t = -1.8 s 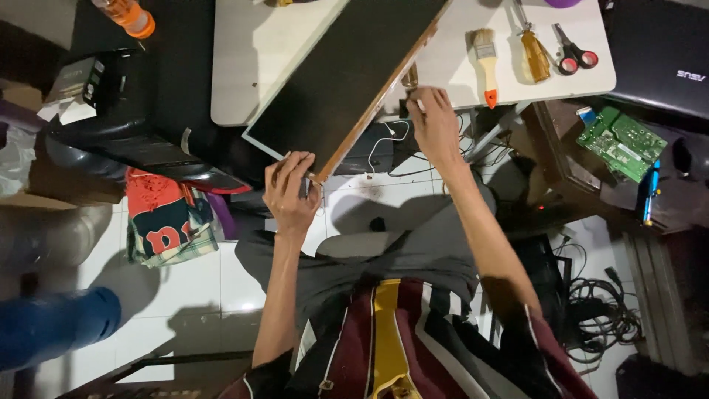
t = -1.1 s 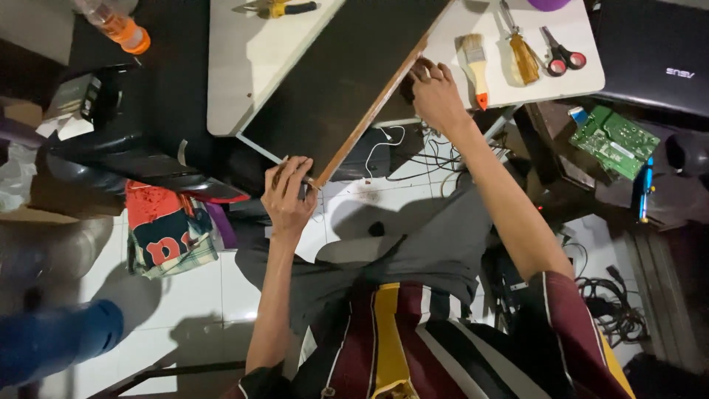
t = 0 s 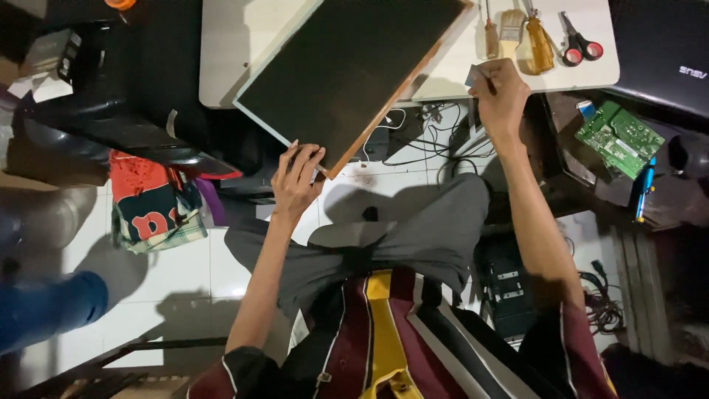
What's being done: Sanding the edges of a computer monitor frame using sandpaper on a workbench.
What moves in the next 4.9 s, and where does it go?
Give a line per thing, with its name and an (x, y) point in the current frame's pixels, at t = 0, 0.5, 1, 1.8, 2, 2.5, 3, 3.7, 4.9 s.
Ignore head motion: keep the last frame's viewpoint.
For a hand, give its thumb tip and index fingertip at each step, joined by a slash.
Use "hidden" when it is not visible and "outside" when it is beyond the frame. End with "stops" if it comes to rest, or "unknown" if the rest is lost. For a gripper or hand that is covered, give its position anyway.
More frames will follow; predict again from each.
black monitor panel with rusty frame: (348, 69) (345, 74) (341, 77) (333, 90) (332, 91) (333, 92) (332, 93) (329, 95) (333, 88)
small gray piece of sandpaper: (473, 76) (442, 108) (408, 112) (377, 125) (375, 126) (370, 135) (359, 151) (350, 164) (372, 136)
left hand: (311, 161)/(322, 151) (318, 163)/(324, 153) (329, 166)/(286, 146) (319, 170)/(321, 173) (319, 168)/(317, 180) (321, 165)/(322, 166) (319, 163)/(320, 177) stops
right hand: (476, 71)/(482, 70) (446, 97)/(448, 94) (415, 105)/(418, 100) (380, 121)/(383, 117) (378, 125)/(377, 123) (370, 137)/(374, 134) (359, 149)/(369, 148) (352, 155)/(359, 152) (372, 149)/(380, 142)

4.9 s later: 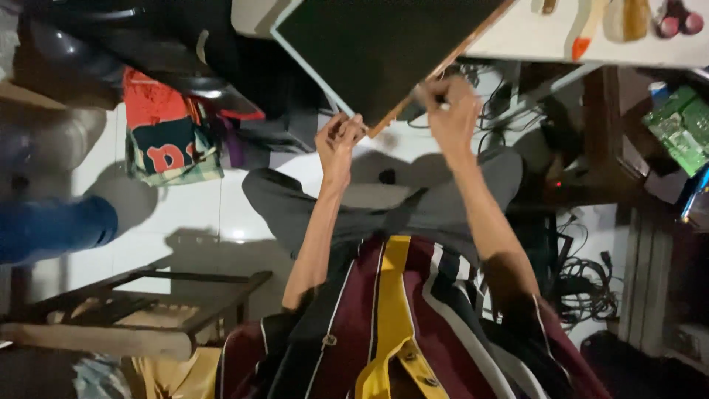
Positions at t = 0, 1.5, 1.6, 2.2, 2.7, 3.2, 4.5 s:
small gray piece of sandpaper: (419, 95) (415, 99) (414, 98) (406, 106) (403, 106) (373, 128) (424, 87)
left hand: (362, 120)/(358, 130) (359, 120)/(355, 119) (359, 120)/(356, 119) (358, 119)/(355, 117) (360, 119)/(356, 116) (356, 118)/(351, 115) (357, 120)/(351, 120)
right hand: (415, 110)/(425, 103) (419, 108)/(414, 99) (413, 115)/(412, 100) (409, 110)/(401, 107) (405, 120)/(396, 116) (383, 136)/(375, 131) (431, 92)/(423, 85)

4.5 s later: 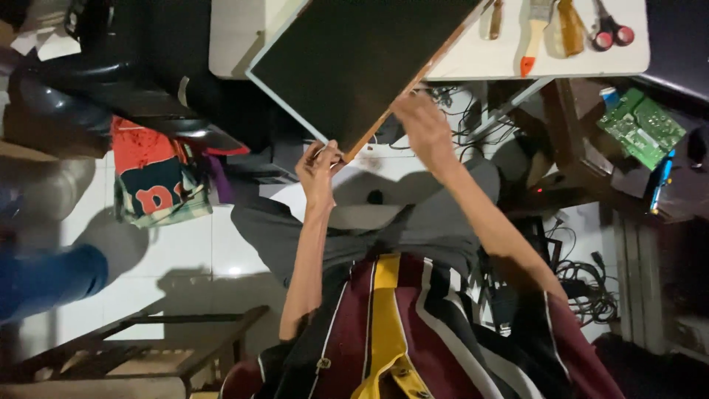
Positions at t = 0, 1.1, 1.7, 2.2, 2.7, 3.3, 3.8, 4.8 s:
black monitor panel with rusty frame: (360, 55) (365, 48) (367, 44) (366, 45) (366, 41) (369, 47) (368, 47) (362, 46)
small gray piece of sandpaper: (394, 104) (441, 55) (452, 41) (457, 32) (454, 37) (443, 55) (421, 70) (425, 65)
left hand: (336, 140)/(331, 141) (337, 141)/(335, 155) (336, 140)/(333, 154) (337, 141)/(333, 147) stops
right hand: (401, 108)/(393, 102) (449, 58)/(432, 57) (459, 43)/(448, 40) (462, 35)/(452, 37) (460, 40)/(447, 40) (467, 46)/(447, 46) (428, 76)/(419, 73) (428, 80)/(421, 71)

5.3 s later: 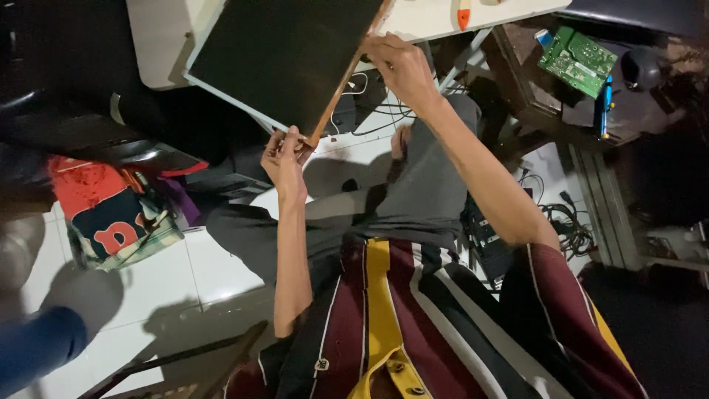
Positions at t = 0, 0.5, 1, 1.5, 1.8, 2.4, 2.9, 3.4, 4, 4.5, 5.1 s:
black monitor panel with rusty frame: (295, 40) (293, 39) (302, 30) (309, 26) (310, 20) (310, 21) (309, 21) (308, 26) stops
small gray piece of sandpaper: (366, 45) (365, 49) (366, 48) (357, 57) (355, 68) (354, 66) (367, 30) (365, 35) (381, 5) (386, 5) (377, 23)
left hand: (296, 129)/(296, 144) (298, 129)/(296, 140) (290, 128)/(299, 139) (290, 123)/(294, 135) (288, 121)/(294, 136) (283, 124)/(287, 138) stops
right hand: (374, 52)/(361, 46) (370, 57)/(361, 53) (374, 55)/(363, 51) (363, 68)/(354, 64) (362, 75)/(353, 72) (364, 72)/(356, 65) (370, 44)/(361, 37) (368, 50)/(361, 46) (399, 13)/(376, 16) (401, 7)/(383, 9) (381, 37)/(374, 33)

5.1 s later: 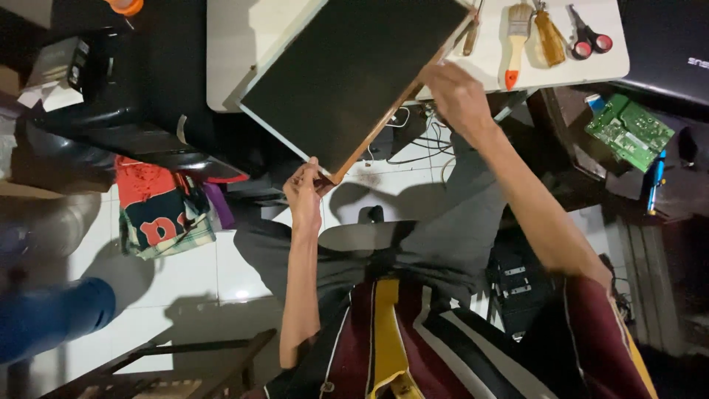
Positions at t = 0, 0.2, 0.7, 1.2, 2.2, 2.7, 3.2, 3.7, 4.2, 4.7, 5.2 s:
black monitor panel with rusty frame: (353, 73) (354, 74) (351, 74) (352, 79) (353, 80) (345, 82) (346, 85) (345, 90) (346, 86) stops
small gray piece of sandpaper: (423, 73) (402, 99) (394, 107) (400, 100) (370, 134) (366, 142) (345, 169) (365, 146) (344, 171) (378, 124) (356, 153)
right hand: (425, 87)/(419, 82) (410, 105)/(402, 99) (399, 117)/(393, 111) (401, 112)/(394, 106) (376, 142)/(367, 136) (376, 165)/(366, 156) (354, 174)/(351, 169) (371, 161)/(361, 155) (352, 175)/(346, 170) (385, 144)/(374, 137) (358, 166)/(352, 159)

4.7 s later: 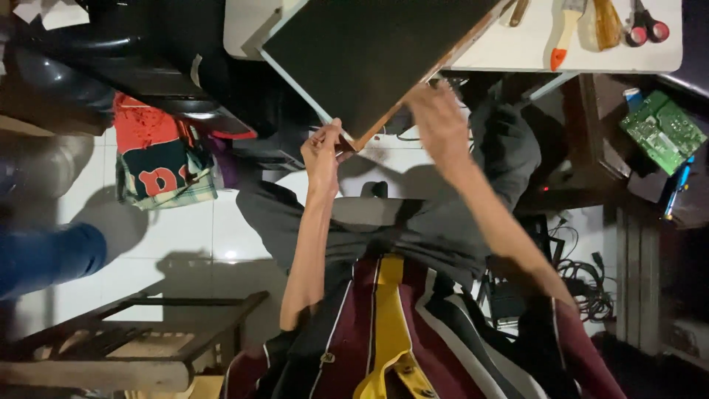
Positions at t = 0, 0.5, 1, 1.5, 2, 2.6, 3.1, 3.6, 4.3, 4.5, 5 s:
small gray piece of sandpaper: (409, 95) (382, 123) (388, 120) (406, 97) (359, 135) (356, 140) (374, 127) (402, 96) (382, 116) (397, 101) (385, 110)
right hand: (413, 118)/(402, 109) (382, 138)/(377, 129) (388, 138)/(383, 130) (406, 105)/(400, 100) (360, 149)/(355, 145) (365, 153)/(364, 152) (375, 137)/(372, 132) (390, 121)/(394, 117) (384, 132)/(384, 127) (392, 120)/(387, 114) (385, 130)/(384, 127)

